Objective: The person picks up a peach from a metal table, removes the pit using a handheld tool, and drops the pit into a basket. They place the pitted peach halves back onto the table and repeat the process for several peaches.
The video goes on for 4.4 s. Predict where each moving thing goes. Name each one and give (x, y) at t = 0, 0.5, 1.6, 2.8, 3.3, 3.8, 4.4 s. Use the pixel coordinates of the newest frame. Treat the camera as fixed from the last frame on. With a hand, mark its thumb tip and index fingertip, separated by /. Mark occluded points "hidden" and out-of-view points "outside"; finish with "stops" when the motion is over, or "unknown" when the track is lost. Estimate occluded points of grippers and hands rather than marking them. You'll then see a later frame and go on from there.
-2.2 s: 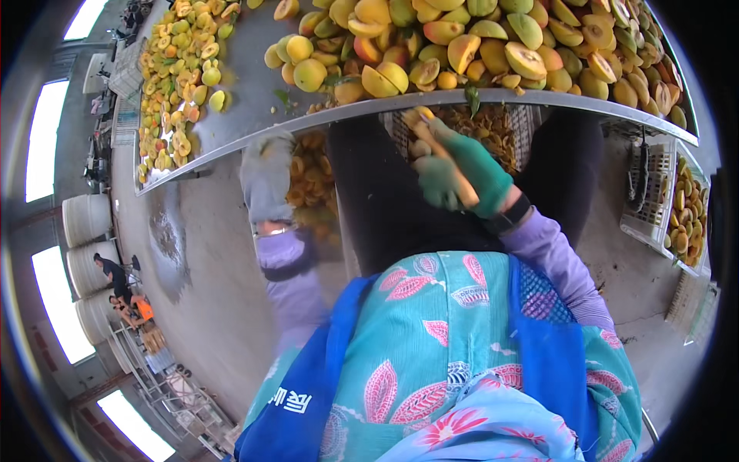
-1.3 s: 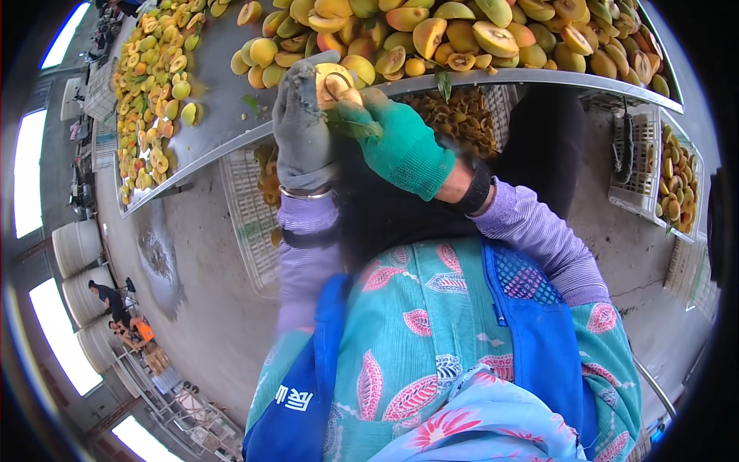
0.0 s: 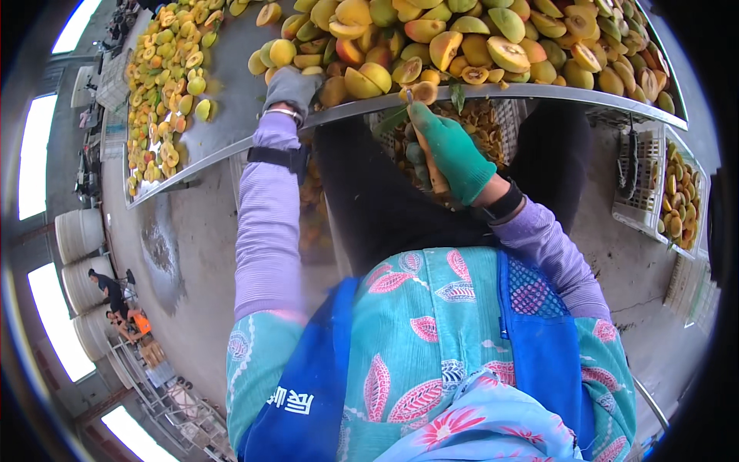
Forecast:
wooden-handled pitting tool: (425, 144) (379, 117) (390, 130) (404, 166) (448, 159) (373, 111) (378, 119)
yellow peach half: hidden (350, 102) (384, 100) (395, 102) hidden hidden hidden
orange-yellow peach half: (335, 90) (335, 90) (335, 90) (335, 90) (335, 90) (341, 94) (372, 96)
left hand: (320, 75)/(298, 77) (364, 102)/(368, 87) (375, 89)/(381, 83) (391, 79)/(414, 94) (307, 101)/(289, 98) (307, 78)/(337, 66) (348, 66)/(367, 68)
right hand: (418, 99)/(409, 131) (370, 126)/(387, 130) (381, 132)/(382, 134) (394, 120)/(384, 154) (445, 116)/(428, 136) (364, 119)/(378, 124) (362, 117)/(366, 132)

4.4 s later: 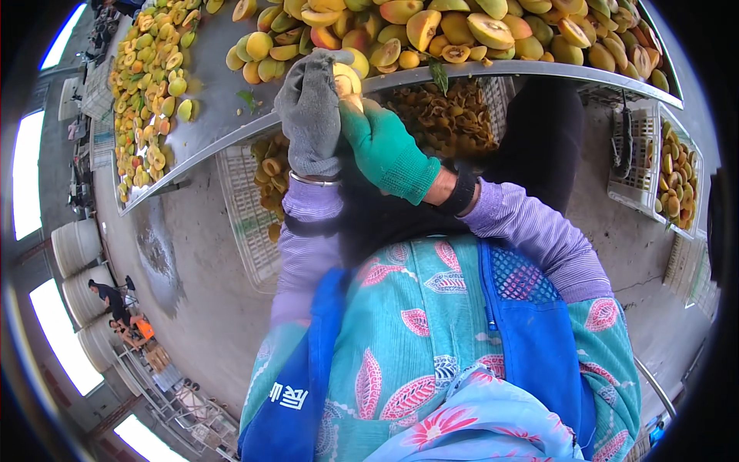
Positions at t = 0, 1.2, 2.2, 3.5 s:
wooden-handled pitting tool: (353, 106) (422, 143) (343, 101) (383, 154)
orange-yellow peach half: (344, 83) (284, 126) hidden hidden
yellow peach half: (259, 45) (259, 45) (318, 87) (356, 86)
left hand: (316, 55)/(338, 55) (265, 110)/(289, 100) (266, 73)/(324, 52) (326, 51)/(351, 57)
right hand: (336, 106)/(342, 121) (407, 99)/(405, 143) (331, 115)/(354, 113) (346, 109)/(351, 150)

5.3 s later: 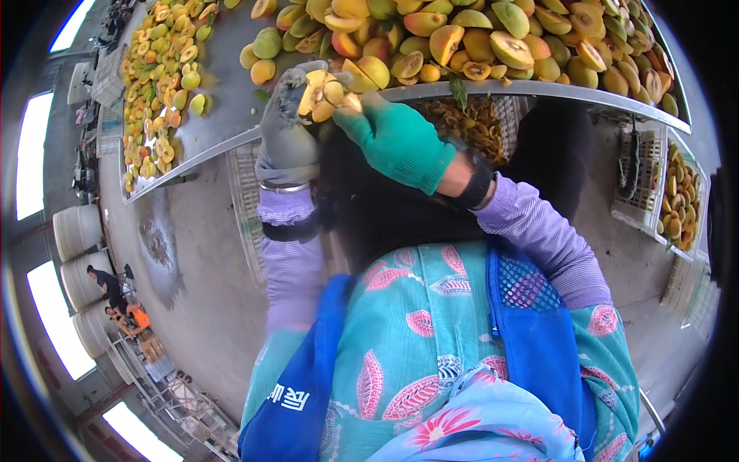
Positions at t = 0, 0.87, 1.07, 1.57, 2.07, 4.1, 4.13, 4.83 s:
wooden-handled pitting tool: (351, 105) (375, 170) (387, 146) (418, 182) (431, 139) (439, 149) (439, 145) (339, 87)
green-orange peach half: (321, 96) (368, 96) (364, 86) (247, 159) hidden hidden hidden hidden
small orange peach half: (263, 72) (263, 72) (263, 72) (263, 72) (259, 74) (278, 143) (276, 151) hidden
green-skinned peach half: (267, 44) (267, 44) (267, 44) (267, 44) (267, 44) (267, 44) (267, 44) (290, 78)
peach pit with orange flesh: hidden hidden hidden hidden hidden (406, 98) (408, 102) (426, 83)
left hand: (308, 82)/(323, 69) (338, 59)/(367, 63) (351, 61)/(390, 71) (232, 145)/(246, 131) (268, 76)/(263, 64) (270, 114)/(286, 110) (263, 123)/(271, 121) (313, 80)/(294, 51)
right hand: (343, 115)/(366, 115) (352, 113)/(344, 150) (376, 98)/(362, 136) (386, 138)/(390, 169) (413, 94)/(401, 135) (423, 99)/(412, 128) (433, 98)/(421, 123) (333, 95)/(351, 98)

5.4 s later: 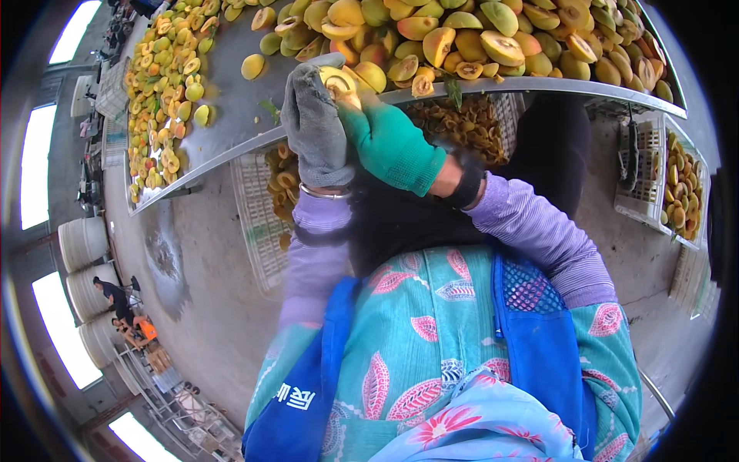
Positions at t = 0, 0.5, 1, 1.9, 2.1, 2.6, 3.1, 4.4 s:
wooden-handled pitting tool: (349, 102) (389, 122) (377, 109) (396, 161) (391, 154) (401, 148) (427, 159) (375, 118)
green-skinned peach half: (336, 87) (349, 88) (360, 101) (376, 95) (380, 93) (396, 92) hidden hidden
orange peach half: (316, 80) (316, 80) (316, 80) (316, 80) (316, 80) (316, 80) (316, 80) (370, 97)
left hand: (309, 72)/(334, 59) (341, 74)/(357, 67) (340, 87)/(347, 72) (352, 66)/(363, 66) (362, 56)/(380, 67) (402, 77)/(410, 74) (290, 125)/(285, 120) (345, 66)/(374, 72)
right hand: (341, 110)/(354, 111) (360, 84)/(358, 107) (370, 117)/(380, 122) (365, 115)/(365, 151) (372, 105)/(364, 142) (384, 97)/(379, 127) (410, 124)/(404, 148) (364, 116)/(366, 135)

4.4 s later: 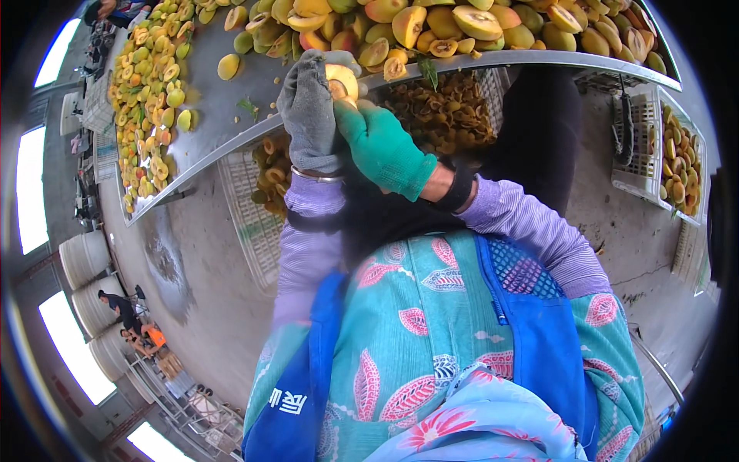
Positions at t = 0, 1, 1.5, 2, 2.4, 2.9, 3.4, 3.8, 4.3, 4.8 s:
wooden-handled pitting tool: (348, 106) (409, 136) (320, 101) (328, 109) (363, 157) (407, 145) (341, 77) (324, 94) (358, 145) (357, 145)
yellow peach half: (229, 67) (261, 84) (278, 93) (315, 90) (346, 82) (250, 170) hidden hidden hidden hidden
yellow peach half: hidden hidden hidden hidden hidden hidden (257, 69) (310, 88) (322, 82) (345, 87)
left hand: (310, 57)/(343, 59) (244, 72)/(233, 62) (244, 87)/(278, 65) (278, 88)/(303, 65) (319, 52)/(344, 61) (238, 111)/(238, 112) (270, 90)/(261, 73) (298, 81)/(304, 64) (308, 72)/(319, 63) (339, 57)/(361, 70)
right hand: (334, 105)/(341, 125) (391, 100)/(386, 130) (316, 106)/(336, 113) (320, 111)/(328, 129) (334, 99)/(333, 143) (395, 102)/(393, 135) (334, 87)/(346, 97) (318, 101)/(336, 106) (327, 96)/(327, 130) (338, 90)/(332, 129)

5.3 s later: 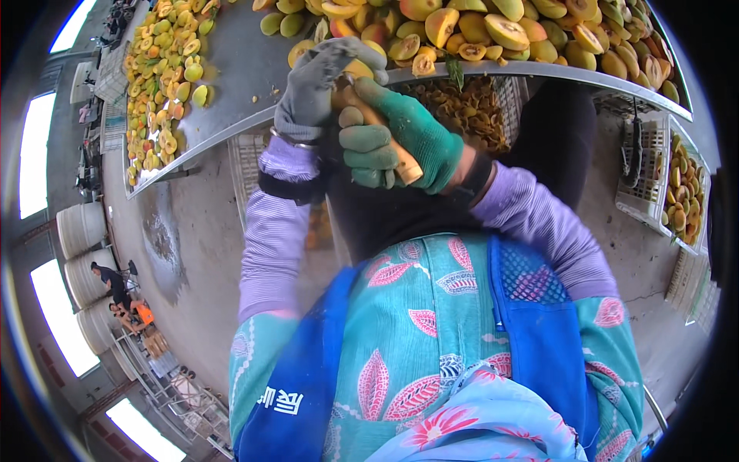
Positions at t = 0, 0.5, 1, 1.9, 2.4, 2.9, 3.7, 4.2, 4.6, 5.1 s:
wooden-handled pitting tool: (379, 132) (372, 142) (362, 126) (349, 88) (350, 92) (383, 145) (363, 163) (426, 147) (395, 75) (348, 95)
yellow peach half: (358, 74) (346, 81) (329, 66) hidden hidden hidden hidden hidden hidden hidden
yellow peach half: (301, 53) (301, 53) (312, 63) (331, 82) (337, 77) (370, 75) (317, 120) hidden hidden hidden
pale green peach half: (321, 30) (321, 30) (321, 30) (321, 30) (321, 30) (321, 30) (321, 30) (321, 30) (314, 35) (319, 81)
left hand: (356, 50)/(380, 65) (323, 47)/(364, 61) (311, 57)/(339, 58) (301, 58)/(343, 50) (291, 59)/(337, 47) (353, 46)/(371, 48) (278, 84)/(310, 80) (261, 103)/(261, 105) (312, 48)/(301, 39) (286, 65)/(324, 57)
right hand: (357, 88)/(356, 123) (345, 91)/(344, 135) (348, 83)/(355, 126) (343, 100)/(368, 92) (344, 98)/(357, 100) (366, 92)/(358, 123) (340, 118)/(351, 161) (412, 99)/(406, 125) (385, 76)/(387, 98) (336, 103)/(350, 109)

